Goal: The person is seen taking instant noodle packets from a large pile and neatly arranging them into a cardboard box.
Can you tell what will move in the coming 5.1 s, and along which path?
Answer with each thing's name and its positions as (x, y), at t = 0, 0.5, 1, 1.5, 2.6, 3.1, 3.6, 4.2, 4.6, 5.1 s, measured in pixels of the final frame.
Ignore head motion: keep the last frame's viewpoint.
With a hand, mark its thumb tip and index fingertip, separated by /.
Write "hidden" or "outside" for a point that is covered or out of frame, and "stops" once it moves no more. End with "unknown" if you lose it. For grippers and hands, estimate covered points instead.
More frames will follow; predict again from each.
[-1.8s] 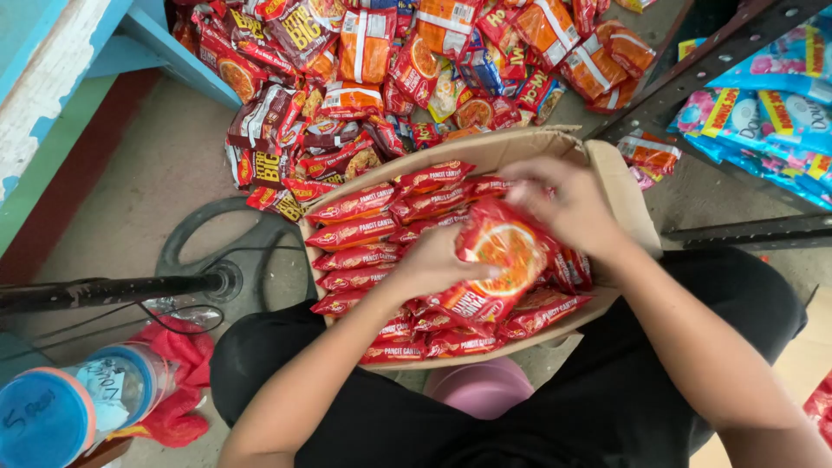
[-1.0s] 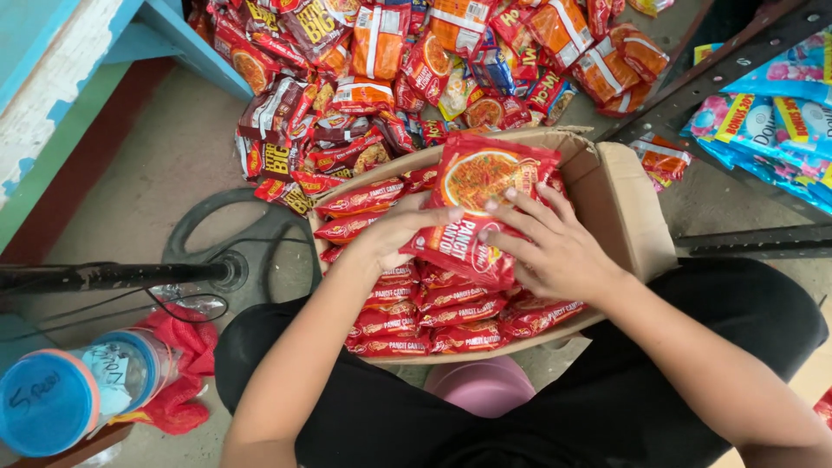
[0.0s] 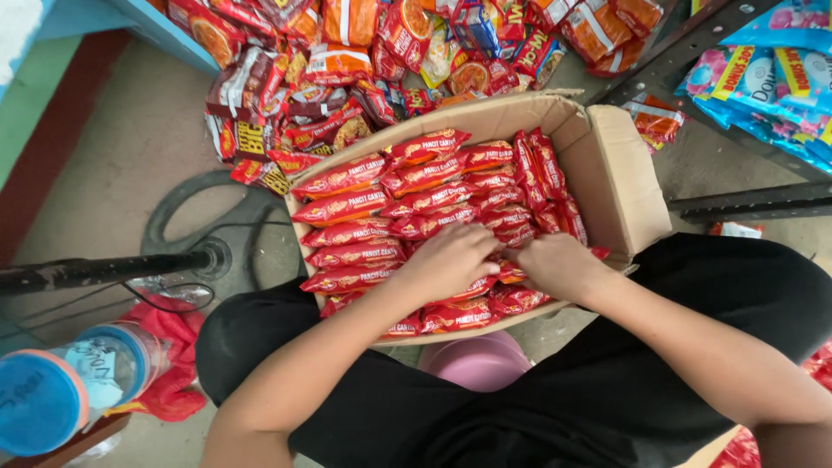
red Pancit Canton noodle packet: (512, 269) (521, 274) (530, 274) (538, 261) stops
red Pancit Canton noodle packet: (338, 64) (338, 64) (338, 64) (338, 64) (354, 86) (364, 77) (453, 56) (448, 179) (467, 159) (467, 163)
left hand: (496, 268)/(494, 241) (492, 284)/(497, 276) (490, 291)/(489, 287) (497, 261)/(488, 251) (355, 99)/(351, 104) (337, 93)/(323, 78) (421, 56)/(404, 61) (371, 151)/(400, 174) (393, 159)/(399, 180) (391, 156)/(398, 162)
right hand: (526, 279)/(508, 254) (526, 280)/(502, 262) (526, 283)/(501, 267) (526, 258)/(508, 233) (382, 107)/(384, 106) (375, 55)/(379, 61) (512, 24)/outside (499, 159)/(500, 174) (540, 125)/(538, 133) (561, 109)/(554, 127)

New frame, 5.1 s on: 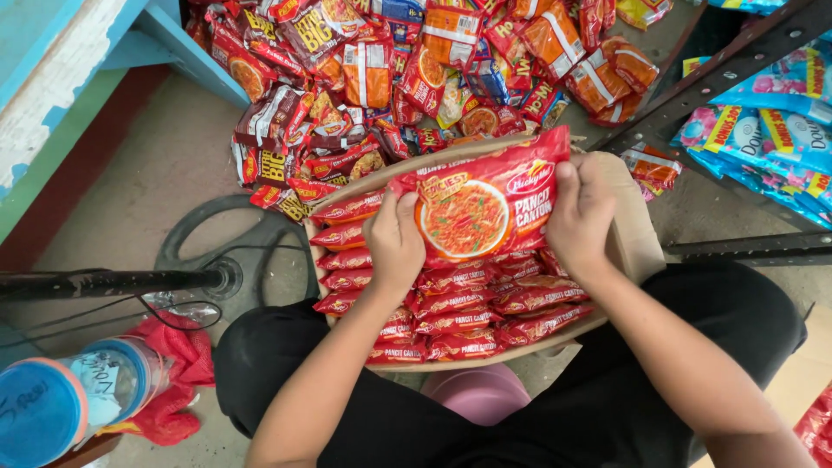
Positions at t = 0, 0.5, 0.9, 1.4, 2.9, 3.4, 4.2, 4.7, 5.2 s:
red Pancit Canton noodle packet: (481, 208) (555, 182) (529, 249) (471, 186) (527, 228) (524, 285) (526, 280) (536, 279) (536, 279)
left hand: (412, 195)/(416, 201) (379, 179)/(398, 195) (427, 187)/(490, 209) (472, 226)/(465, 195) (528, 325)/(540, 273) (523, 342)/(523, 308) (526, 328)/(512, 271) (477, 214)/(472, 202) (402, 128)/(392, 127)
right hand: (565, 165)/(558, 179) (619, 151)/(605, 167) (573, 169)/(555, 168) (502, 230)/(487, 212) (544, 252)/(533, 204) (549, 290)/(502, 271) (510, 261)/(508, 255) (493, 188)/(487, 183) (455, 126)/(450, 115)

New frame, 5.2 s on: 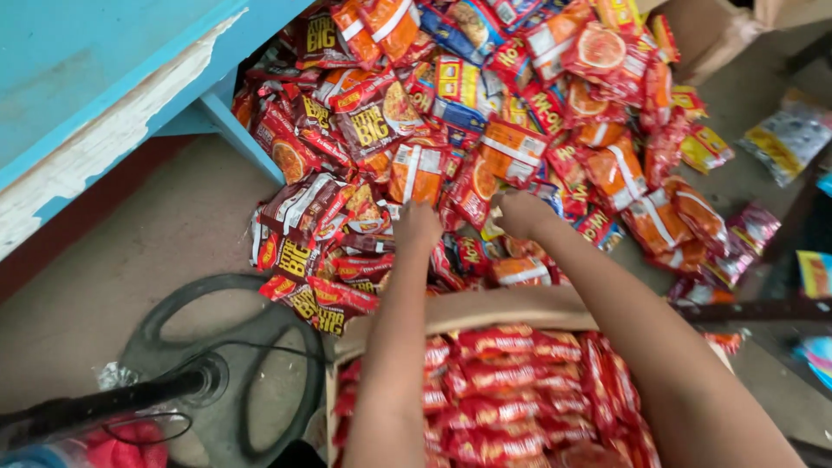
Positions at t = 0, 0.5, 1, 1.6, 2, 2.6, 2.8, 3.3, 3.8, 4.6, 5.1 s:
red Pancit Canton noodle packet: (474, 187) (476, 174) (483, 197) (594, 236) outside (657, 434) (649, 438) outside (652, 439) (605, 359) (562, 344)
red Pancit Canton noodle packet: hidden hidden (460, 216) (444, 214) (491, 308) (531, 410) (543, 446) outside outside (507, 384) (519, 416)
left hand: (437, 214)/(426, 210) (449, 224)/(434, 217) (472, 223)/(446, 196) (428, 224)/(428, 210) (461, 317)/(473, 310) (492, 395)/(496, 349) (511, 440)/(513, 382) outside/(551, 420) outside/(553, 420) (482, 380)/(498, 344) (483, 403)/(501, 350)
right hand: (496, 222)/(492, 207) (454, 201)/(446, 187) (485, 223)/(470, 199) (603, 212)/(589, 193) (705, 329)/(691, 328) (655, 342)/(653, 339) (625, 364)/(630, 350) (644, 353)/(662, 345) (669, 309)/(640, 317) (689, 334)/(616, 302) (594, 402)/(574, 347)

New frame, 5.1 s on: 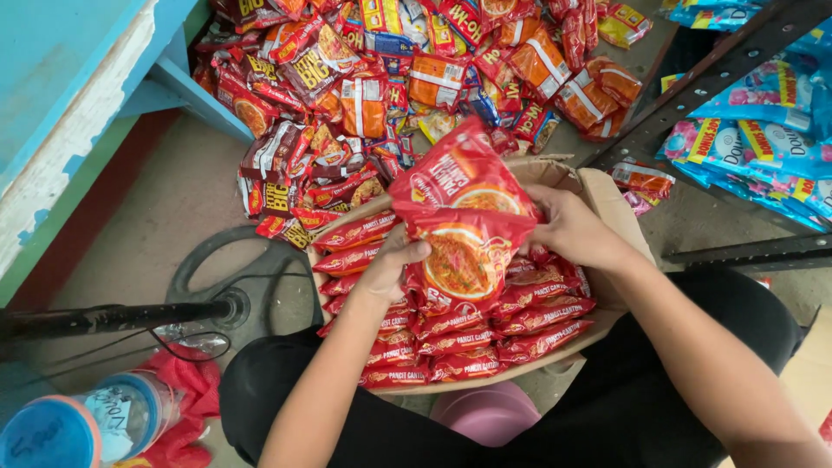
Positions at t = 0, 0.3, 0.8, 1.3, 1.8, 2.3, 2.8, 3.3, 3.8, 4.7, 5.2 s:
red Pancit Canton noodle packet: (465, 182) (483, 181) (531, 219) (510, 277) (517, 275) (526, 272) stops
red Pancit Canton noodle packet: (462, 260) (492, 257) (372, 190) (409, 182) (467, 208) (456, 219) (474, 211) (477, 248) (464, 237) (473, 256) (464, 202)
left hand: (428, 250)/(444, 220) (457, 246)/(467, 223) (337, 193)/(363, 178) (389, 199)/(394, 182) (451, 223)/(453, 207) (407, 203)/(426, 204) (406, 204)/(434, 209) (431, 221)/(423, 255) (406, 215)/(425, 227) (461, 266)/(464, 236) (457, 263)/(452, 207)
right hand: (518, 240)/(501, 207) (481, 243)/(480, 197) (559, 233)/(547, 197) (521, 285)/(492, 263) (534, 207)/(491, 217) (502, 236)/(506, 230) (536, 188)/(541, 192) (530, 196)/(522, 194) (526, 196)/(518, 192) (523, 198)/(523, 196) (467, 257)/(489, 196)

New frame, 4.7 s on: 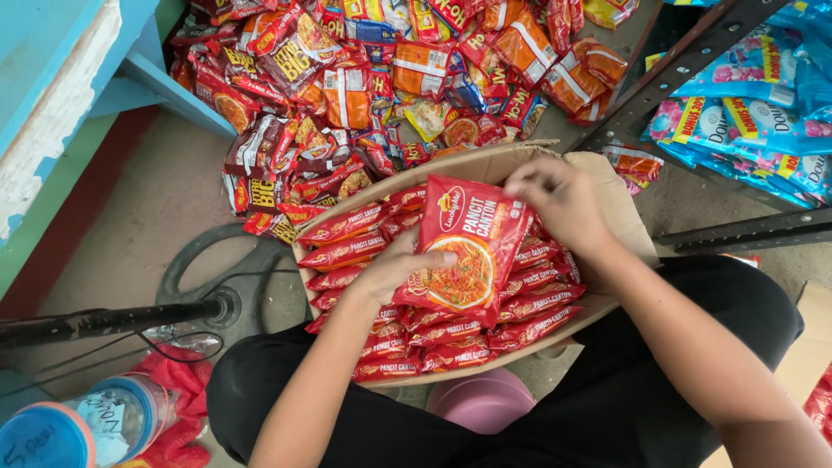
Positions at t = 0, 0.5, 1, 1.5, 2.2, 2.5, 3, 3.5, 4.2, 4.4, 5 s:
red Pancit Canton noodle packet: (465, 250) (453, 196) (515, 189) (497, 250) (496, 249) (516, 247) stops
red and orange noodle packet: (421, 69) (421, 69) (421, 69) (421, 69) (421, 69) (421, 69) (421, 69) (421, 69) (417, 87) (407, 77) (351, 208)
red and orange noodle packet: (346, 97) (346, 97) (346, 97) (346, 97) (346, 97) (346, 97) (346, 97) (362, 103) (366, 121) (363, 122) (434, 246)
left hand: (454, 261)/(456, 229) (449, 258)/(443, 200) (498, 299)/(514, 239) (490, 312)/(494, 271) (485, 300)/(492, 269) (469, 279)/(463, 246) (415, 223)/(414, 189) (370, 124)/(369, 111) (375, 118)/(376, 119) (357, 115)/(363, 110) (433, 201)/(432, 162)
right hand: (514, 188)/(513, 186) (458, 251)/(478, 188) (541, 215)/(517, 167) (494, 261)/(484, 233) (487, 240)/(478, 226) (493, 225)/(492, 223) (492, 115)/(484, 126) (460, 125)/(457, 97) (435, 119)/(452, 118) (446, 98)/(453, 104) (530, 200)/(509, 183)

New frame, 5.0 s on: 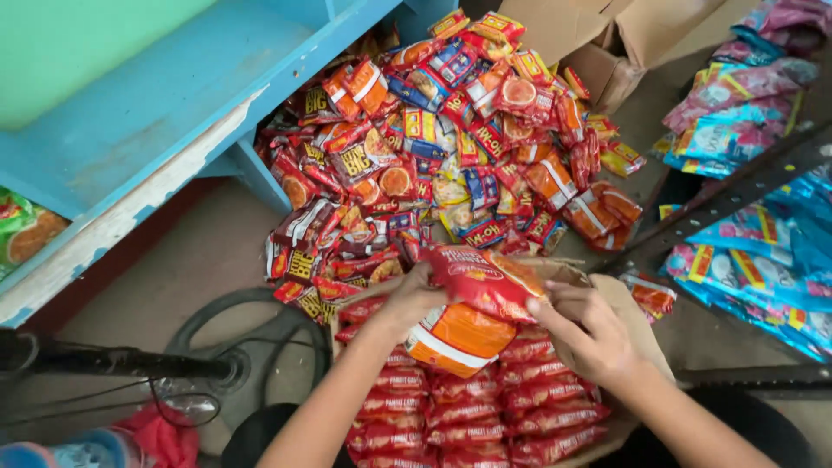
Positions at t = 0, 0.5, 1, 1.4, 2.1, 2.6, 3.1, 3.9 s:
red and orange noodle packet: (487, 282) (491, 335) (493, 326) (526, 296) (495, 326) hidden hidden hidden
red and orange noodle packet: (458, 335) (439, 373) (451, 375) (432, 342) (422, 324) (455, 325) (474, 324) (471, 333)
left hand: (460, 295)/(460, 262) (450, 326)/(450, 297) (464, 344)/(461, 301) (434, 299)/(435, 295) (396, 275)/(408, 287) (394, 278)/(431, 291) (420, 278)/(421, 286) (419, 292)/(453, 295)
right hand: (549, 306)/(535, 288) (565, 334)/(568, 343) (519, 355)/(521, 321) (544, 316)/(542, 287) (498, 343)/(490, 315) (506, 296)/(479, 293) (504, 341)/(507, 306) (521, 364)/(499, 353)

